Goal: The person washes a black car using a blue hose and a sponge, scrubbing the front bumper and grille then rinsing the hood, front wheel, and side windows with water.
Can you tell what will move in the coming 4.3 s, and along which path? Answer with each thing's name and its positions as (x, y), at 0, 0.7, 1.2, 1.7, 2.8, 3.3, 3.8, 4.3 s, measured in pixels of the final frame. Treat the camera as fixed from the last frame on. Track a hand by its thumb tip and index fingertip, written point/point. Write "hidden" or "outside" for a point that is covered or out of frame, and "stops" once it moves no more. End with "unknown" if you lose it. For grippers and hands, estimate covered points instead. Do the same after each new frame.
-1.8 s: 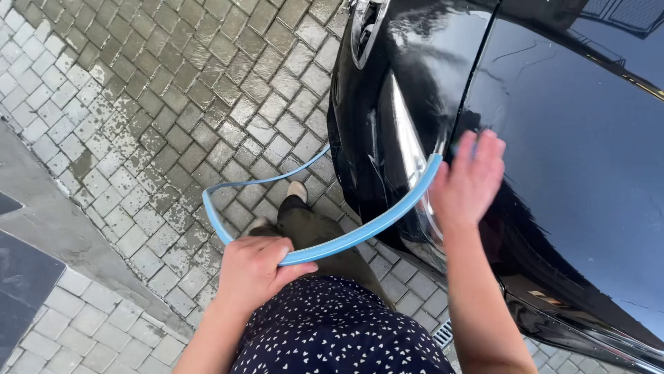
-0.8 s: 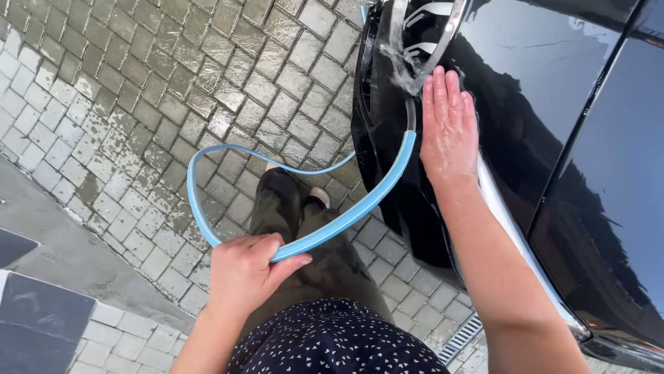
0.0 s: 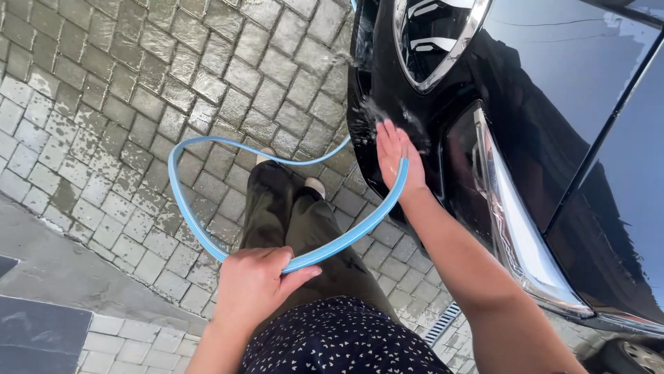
light blue garden hose: (298, 263) (291, 246) (291, 252) (285, 258) (354, 201) (340, 133) (297, 51) (282, 81)
blue and green sponge: hidden hidden hidden hidden (647, 110) (649, 102) (637, 111) (407, 134)
left hand: (316, 271)/(277, 274) (308, 253)/(267, 260) (310, 259)/(269, 264) (306, 265)/(264, 272) (380, 214)/(315, 210) (353, 148)/(309, 132) (313, 68)/(292, 56) (284, 86)/(276, 85)
right hand: (386, 153)/(377, 135) (383, 166)/(371, 145) (381, 132)/(374, 109) (389, 172)/(378, 154) (634, 132)/outside (634, 117)/outside (628, 120)/outside (413, 146)/(419, 123)

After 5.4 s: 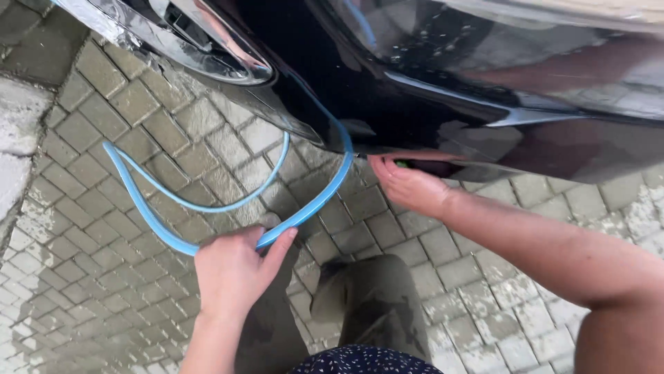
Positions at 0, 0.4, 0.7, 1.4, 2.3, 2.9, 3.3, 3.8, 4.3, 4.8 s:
light blue garden hose: (272, 236) (227, 226) (219, 235) (256, 221) (246, 228) (248, 236) (247, 237) (275, 231) (303, 223) (292, 214)
blue and green sponge: (403, 165) (350, 147) (351, 150) (329, 152) (339, 159) (338, 164) (340, 162) (380, 154) (415, 160) (354, 155)
left hand: (290, 232)/(255, 261) (292, 211)/(286, 205) (273, 218)/(267, 217) (268, 216)/(247, 236) (256, 225)/(245, 235) (258, 234)/(246, 244) (257, 236)/(245, 247) (284, 237)/(273, 235) (310, 228)/(299, 227) (298, 218)/(282, 225)
right hand: (393, 183)/(376, 165) (363, 156)/(354, 147) (358, 155)/(348, 151) (332, 155)/(326, 153) (329, 168)/(333, 167) (331, 169)/(331, 169) (330, 170)/(332, 167) (372, 165)/(370, 159) (417, 162)/(414, 163) (356, 160)/(351, 154)

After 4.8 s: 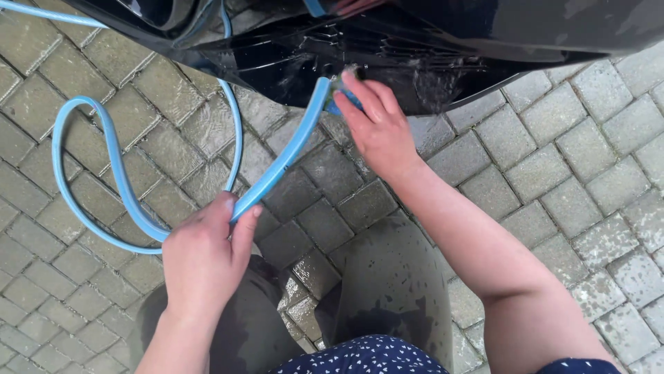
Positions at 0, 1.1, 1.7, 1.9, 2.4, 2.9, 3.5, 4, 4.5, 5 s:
light blue garden hose: (244, 205) (201, 223) (167, 223) (190, 215) (274, 176) (295, 145) (295, 131) (288, 138) (249, 156) (178, 218)
blue and green sponge: (343, 96) (340, 104) (306, 81) (305, 80) (462, 86) (437, 105) (452, 114) (458, 116) (363, 75) (279, 84)
left hand: (254, 210)/(227, 228) (214, 226)/(193, 237) (181, 220)/(161, 250) (206, 211)/(181, 244) (288, 177)/(260, 195) (308, 150)/(282, 163) (305, 135)/(275, 146) (302, 141)/(265, 155) (263, 160)/(233, 168) (190, 217)/(168, 242)
right hand: (347, 107)/(338, 94) (341, 115)/(323, 94) (310, 87)/(297, 85) (314, 91)/(294, 82) (481, 92)/(472, 68) (438, 118)/(441, 93) (453, 101)/(473, 96) (456, 110)/(460, 110) (356, 86)/(357, 64) (272, 90)/(261, 91)

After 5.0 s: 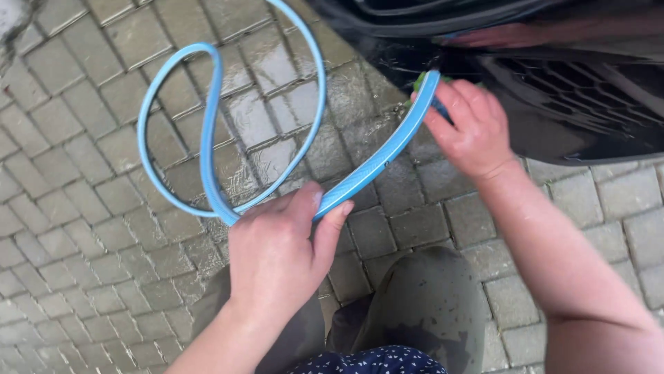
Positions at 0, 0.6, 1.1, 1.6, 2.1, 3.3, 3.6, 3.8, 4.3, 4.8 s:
light blue garden hose: (330, 201) (176, 226) (133, 202) hidden hidden hidden hidden hidden hidden hidden
blue and green sponge: (436, 97) outside outside hidden hidden hidden hidden hidden hidden hidden
left hand: (345, 203)/(311, 220) (271, 197)/(253, 213) (234, 184)/(224, 195) unknown
right hand: (425, 100)/(415, 97) outside outside unknown

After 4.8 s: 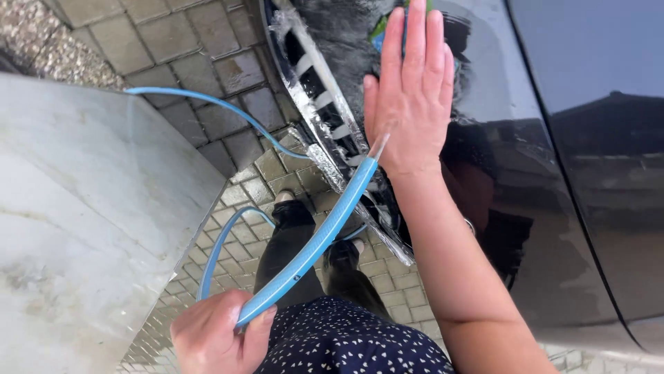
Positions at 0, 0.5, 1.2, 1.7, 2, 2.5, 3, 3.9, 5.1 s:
light blue garden hose: (256, 305) (246, 289) (229, 280) (237, 275) (233, 274) (232, 267) (228, 245) (222, 232) (289, 254)
blue and green sponge: (392, 30) (326, 73) (316, 60) (285, 82) (296, 107) (349, 90) (390, 17) outside (574, 134)
left hand: (270, 305)/(254, 312) (252, 284)/(243, 297) (236, 274)/(233, 292) (243, 275)/(235, 288) (241, 274)/(230, 281) (236, 261)/(235, 278) (235, 245)/(234, 252) (234, 232)/(226, 230) (304, 258)/(286, 265)
right hand: (371, 69)/(397, 15) (340, 82)/(323, 50) (312, 91)/(299, 69) (281, 107)/(271, 94) (292, 125)/(288, 120) (349, 97)/(338, 92) (399, 50)/(387, 11) outside (496, 159)/(577, 137)

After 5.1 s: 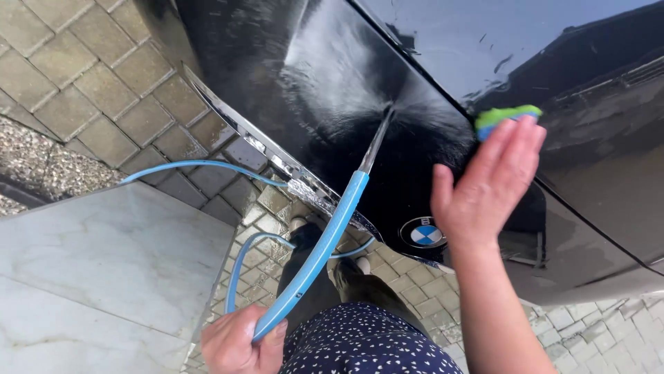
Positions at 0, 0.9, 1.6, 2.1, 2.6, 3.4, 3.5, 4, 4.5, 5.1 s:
light blue garden hose: (272, 317) (278, 333) (418, 323) (468, 309) (482, 310) (482, 310) (483, 311) (473, 313) (419, 302) (421, 318)
blue and green sponge: (504, 123) (412, 122) (412, 122) (412, 122) (412, 122) (460, 175) (467, 219) (455, 222) (371, 186) (360, 239)
left hand: (282, 320)/(275, 326) (281, 336)/(279, 335) (420, 335)/(409, 327) (458, 315)/(455, 287) (376, 280)/(374, 261) (461, 198)/(464, 176) (464, 241)/(478, 235) (457, 234)/(468, 226) (380, 203)/(376, 201) (363, 246)/(359, 238)
right hand: (438, 168)/(507, 125) (377, 193)/(377, 175) (478, 229)/(476, 195) (538, 215)/(538, 176) (598, 203)/(598, 163) (606, 213)/(598, 175) (604, 216)/(597, 176) (558, 252)/(550, 217) (495, 249)/(491, 220) (478, 285)/(474, 262)

